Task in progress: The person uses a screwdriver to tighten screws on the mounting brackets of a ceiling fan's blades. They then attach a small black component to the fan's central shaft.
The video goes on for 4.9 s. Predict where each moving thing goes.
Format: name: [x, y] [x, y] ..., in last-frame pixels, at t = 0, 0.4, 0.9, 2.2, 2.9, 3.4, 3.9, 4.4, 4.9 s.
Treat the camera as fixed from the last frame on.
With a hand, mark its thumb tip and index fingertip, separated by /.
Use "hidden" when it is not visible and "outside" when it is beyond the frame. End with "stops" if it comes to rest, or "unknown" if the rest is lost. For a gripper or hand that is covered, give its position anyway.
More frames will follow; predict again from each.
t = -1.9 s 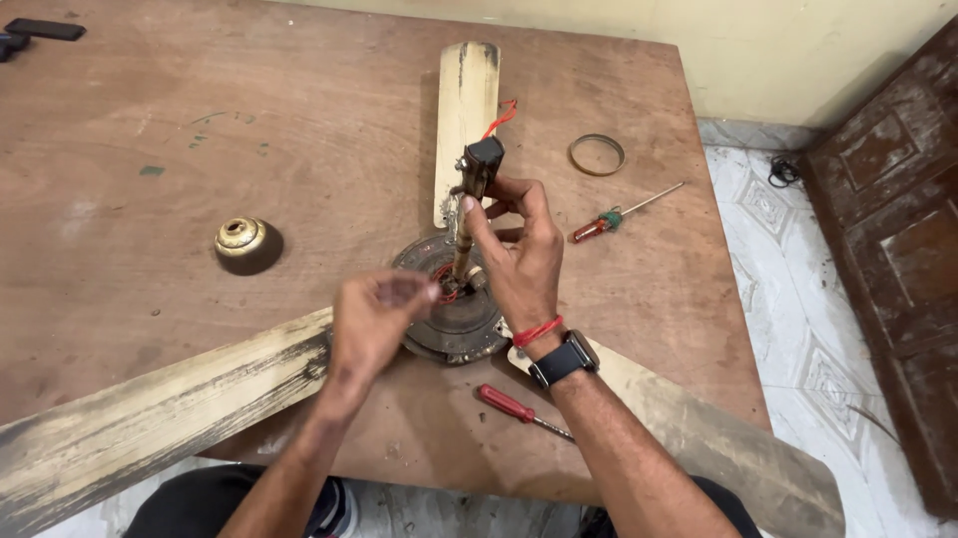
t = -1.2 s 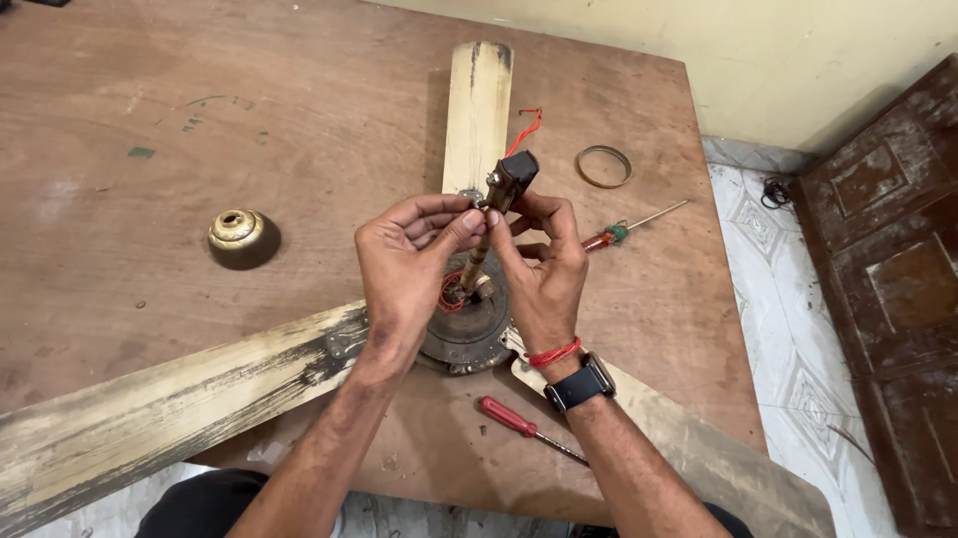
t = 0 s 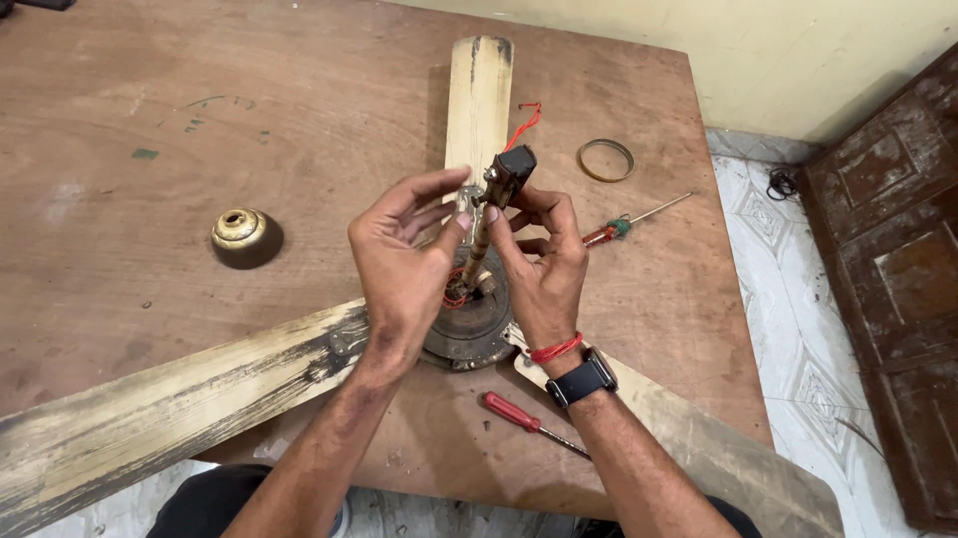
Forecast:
metal fan downrod with black shackle: [486, 221] [488, 219] [486, 218] [483, 229] [482, 225] [473, 234] stops
left hand: [466, 215]/[463, 173] [437, 238]/[469, 193] [442, 229]/[460, 185] [472, 218]/[469, 186] [489, 203]/[470, 180] [481, 207]/[469, 191] [469, 203]/[461, 196] [477, 209]/[463, 189] [476, 213]/[460, 179]

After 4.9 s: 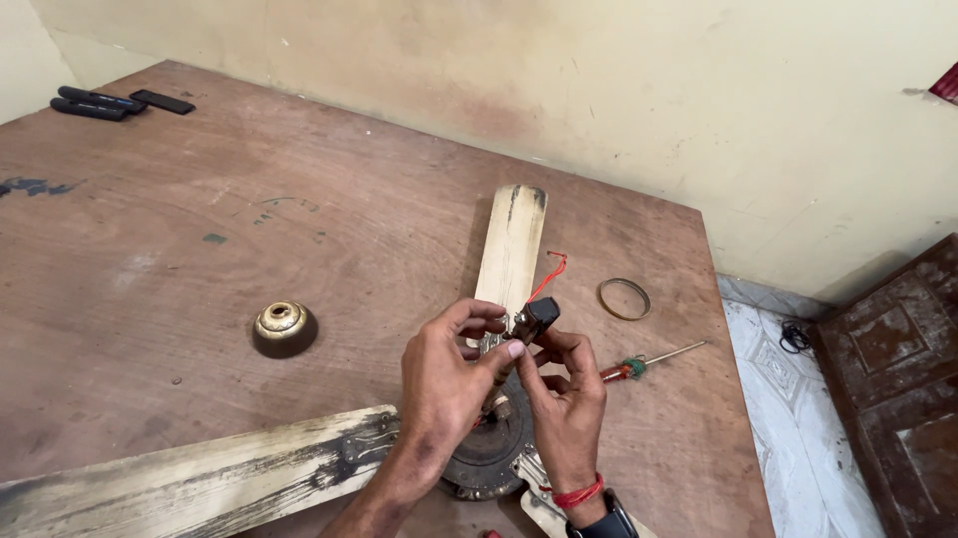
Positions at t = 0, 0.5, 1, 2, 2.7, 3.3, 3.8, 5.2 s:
left hand: [513, 345]/[502, 313] [511, 339]/[504, 314] [514, 343]/[509, 312] [495, 300]/[493, 290] [495, 304]/[497, 296] [499, 305]/[493, 302] [495, 304]/[497, 300] [505, 333]/[512, 313]
right hand: [518, 350]/[533, 337] [517, 350]/[533, 337] [516, 352]/[532, 337] [517, 350]/[535, 338] [517, 352]/[534, 338] [516, 352]/[533, 340] [516, 353]/[534, 338] [540, 345]/[541, 333]

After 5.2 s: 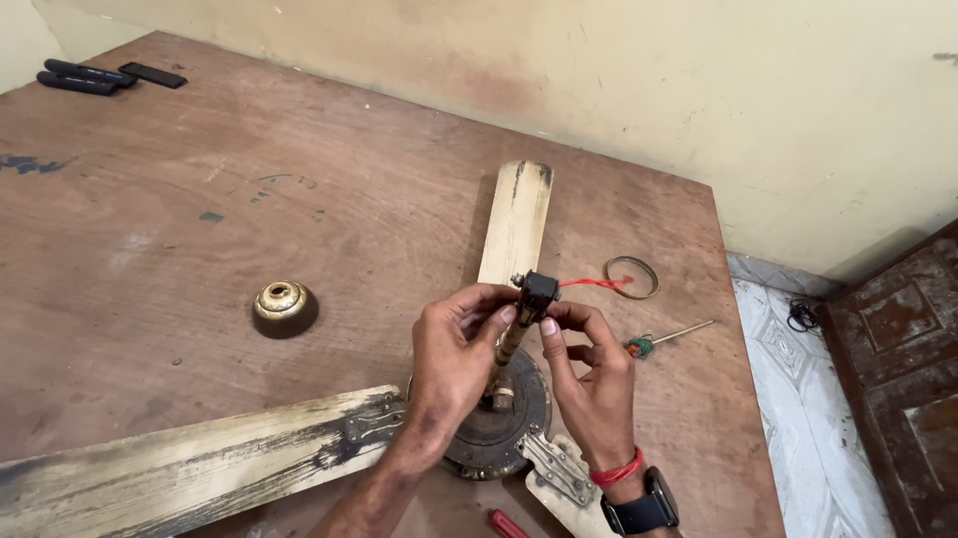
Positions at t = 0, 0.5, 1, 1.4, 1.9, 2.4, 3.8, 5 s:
metal fan downrod with black shackle: [513, 336] [512, 341] [515, 343] [514, 343] [516, 342] [518, 342] [519, 328] [530, 310]
left hand: [511, 313]/[518, 292] [507, 316]/[517, 299] [509, 316]/[522, 299] [510, 317]/[517, 305] [510, 319]/[517, 306] [511, 319]/[516, 305] [507, 322]/[514, 296] outside
right hand: [547, 325]/[548, 312] [539, 334]/[553, 318] [544, 329]/[550, 322] [538, 338]/[551, 325] [544, 334]/[557, 330] [546, 333]/[551, 332] [542, 334]/[551, 324] outside

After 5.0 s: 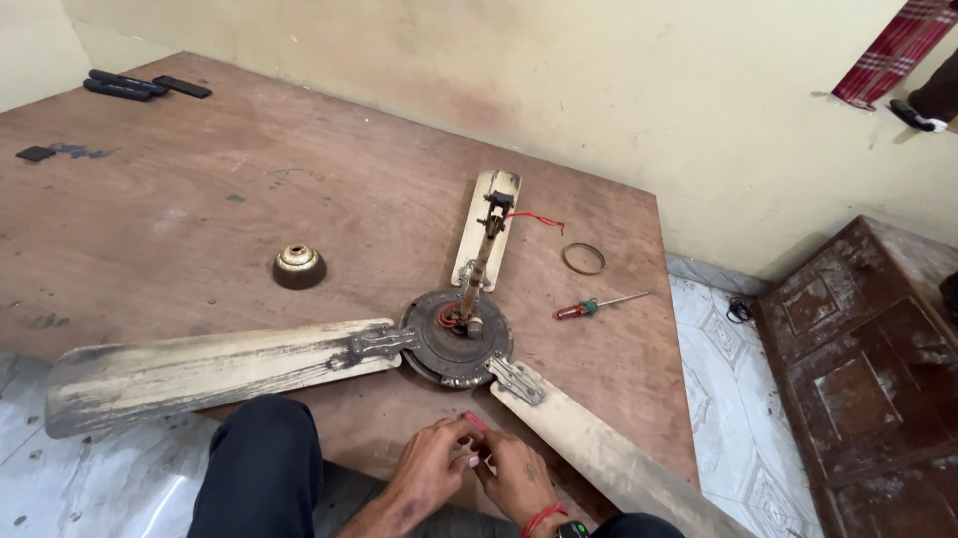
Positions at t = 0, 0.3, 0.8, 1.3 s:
right hand: [479, 462]/[475, 445] [477, 466]/[479, 449] [489, 479]/[489, 439] [486, 476]/[482, 438]

